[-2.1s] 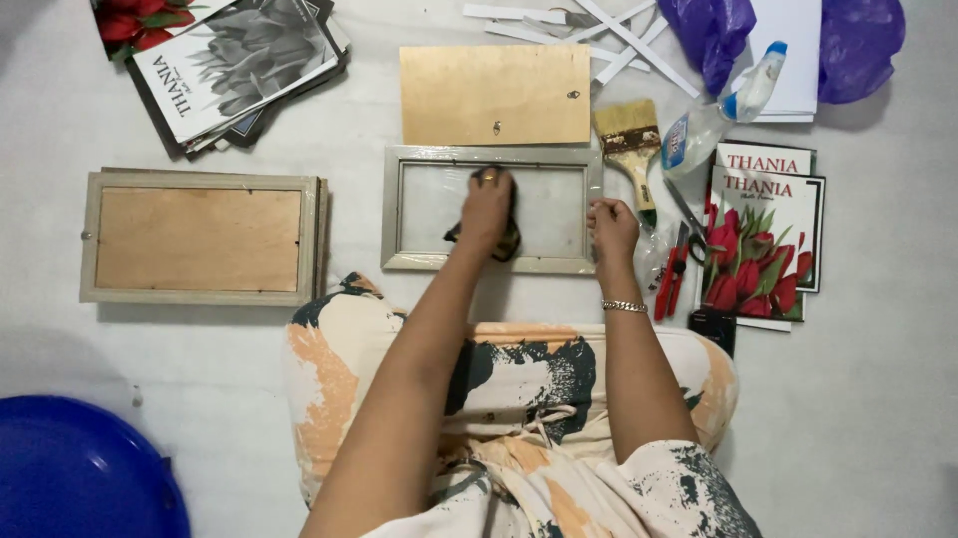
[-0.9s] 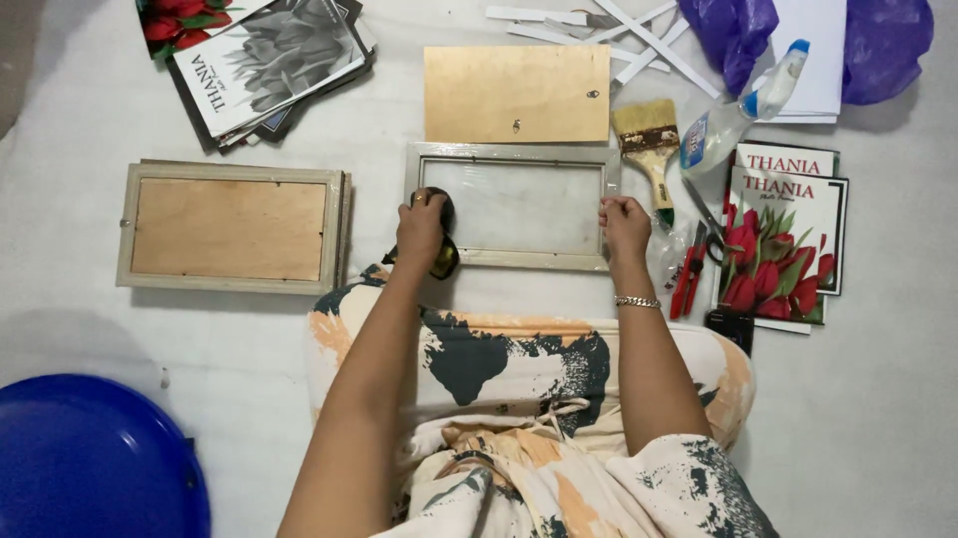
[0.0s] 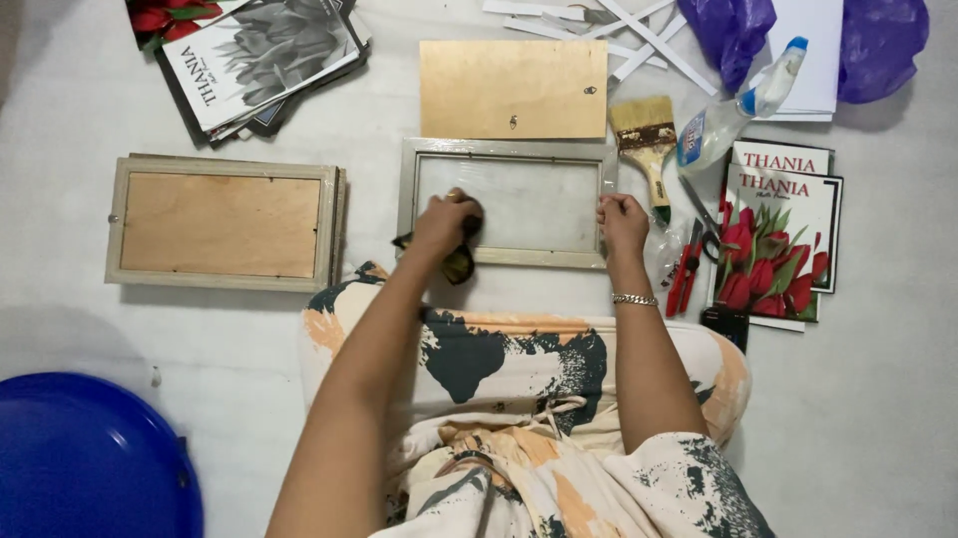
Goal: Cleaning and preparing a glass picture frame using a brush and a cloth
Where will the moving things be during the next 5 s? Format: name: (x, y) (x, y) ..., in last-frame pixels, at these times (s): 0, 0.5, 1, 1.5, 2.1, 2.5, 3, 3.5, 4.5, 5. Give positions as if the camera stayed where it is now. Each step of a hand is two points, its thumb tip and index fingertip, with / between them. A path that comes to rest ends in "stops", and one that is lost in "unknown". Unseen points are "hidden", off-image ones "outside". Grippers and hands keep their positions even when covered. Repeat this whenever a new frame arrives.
dark cloth with yellow pattern: (448, 244) (512, 229) (528, 227) (526, 224) (402, 245) (439, 190) (453, 234) (491, 223) (540, 207) (567, 236)
left hand: (457, 224)/(479, 216) (537, 225)/(547, 224) (558, 233)/(562, 237) (555, 230)/(558, 234) (419, 238)/(435, 226) (450, 179)/(462, 152) (469, 229)/(488, 215) (506, 210)/(522, 196) (557, 195)/(572, 175) (592, 244)/(593, 212)

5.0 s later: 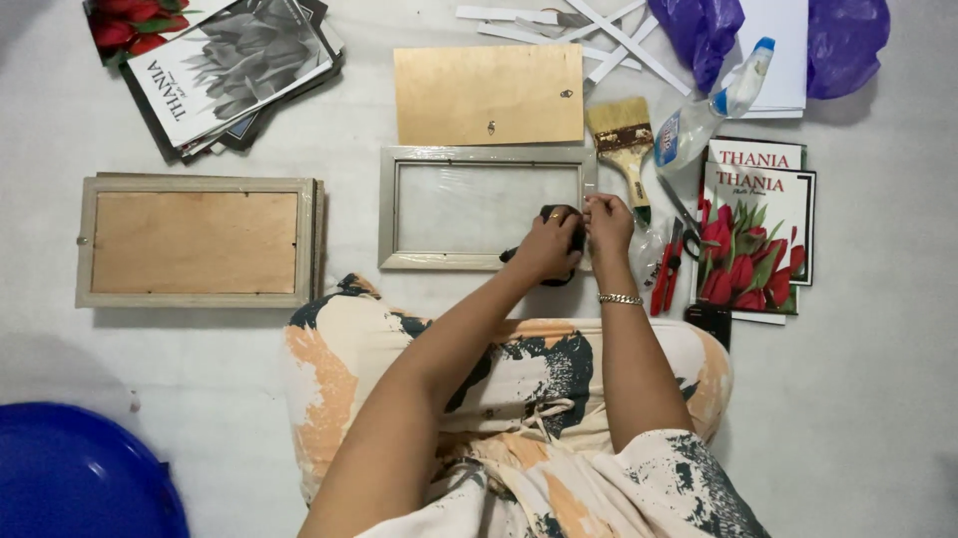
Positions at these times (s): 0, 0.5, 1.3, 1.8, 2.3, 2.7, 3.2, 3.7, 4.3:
dark cloth with yellow pattern: (552, 245) (540, 237) (419, 218) (517, 223) (512, 217) (425, 227) (511, 231) (506, 228) (431, 223)
left hand: (577, 253)/(577, 221) (403, 244)/(375, 211) (391, 245)/(385, 214) (392, 242)/(380, 213) (396, 238)/(386, 215) (393, 238)/(373, 205) (420, 226)/(409, 212) (402, 224)/(387, 210) (388, 239)/(382, 222)
right hand: (594, 201)/(589, 197) (516, 240)/(542, 202) (403, 215)/(407, 183) (509, 217)/(508, 190) (506, 208)/(515, 184) (425, 233)/(408, 210) (509, 228)/(504, 207) (504, 215)/(505, 197) (426, 225)/(416, 201)

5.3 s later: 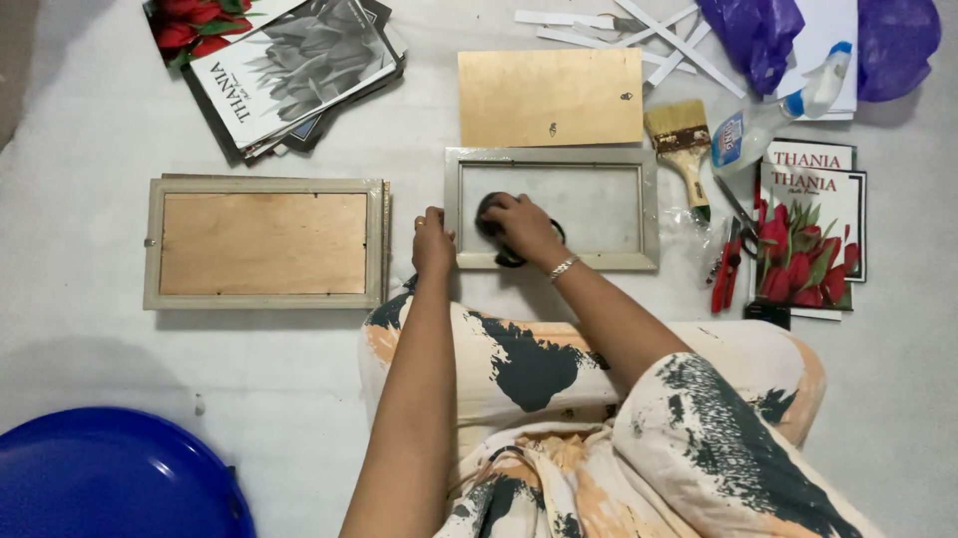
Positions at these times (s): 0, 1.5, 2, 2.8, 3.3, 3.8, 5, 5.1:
dark cloth with yellow pattern: (513, 229) (509, 235) (506, 235) (603, 230) (561, 229) (593, 233) (613, 208) (609, 209)
right hand: (500, 234)/(488, 220) (474, 236)/(475, 240) (467, 243)/(472, 243) (572, 239)/(577, 245) (525, 231)/(527, 238) (561, 231)/(560, 240) (610, 195)/(621, 175) (603, 197)/(621, 173)

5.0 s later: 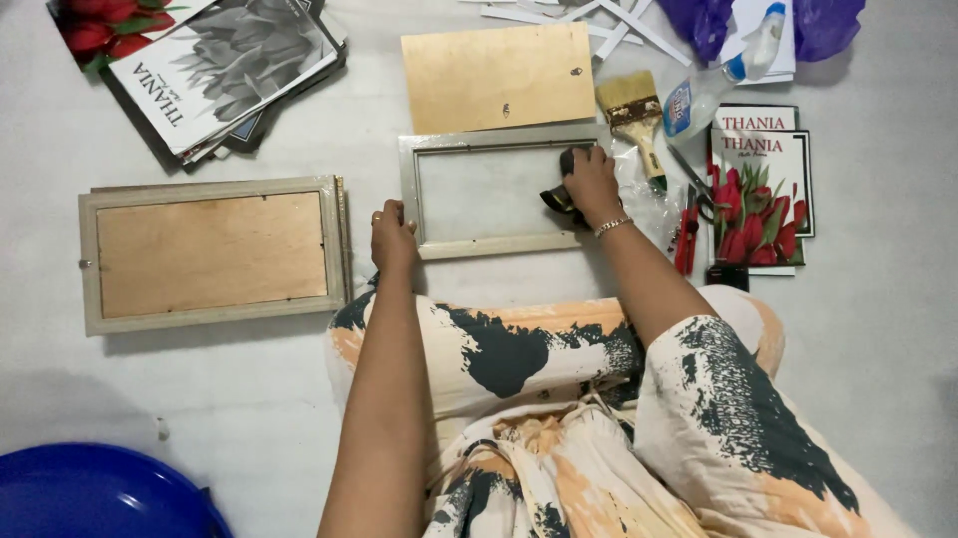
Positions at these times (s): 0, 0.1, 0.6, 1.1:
dark cloth with yellow pattern: (573, 188) (570, 190) (597, 235) (688, 193)
right hand: (570, 176)/(579, 154) (563, 178)/(579, 153) (590, 230)/(584, 212) (688, 191)/(685, 170)

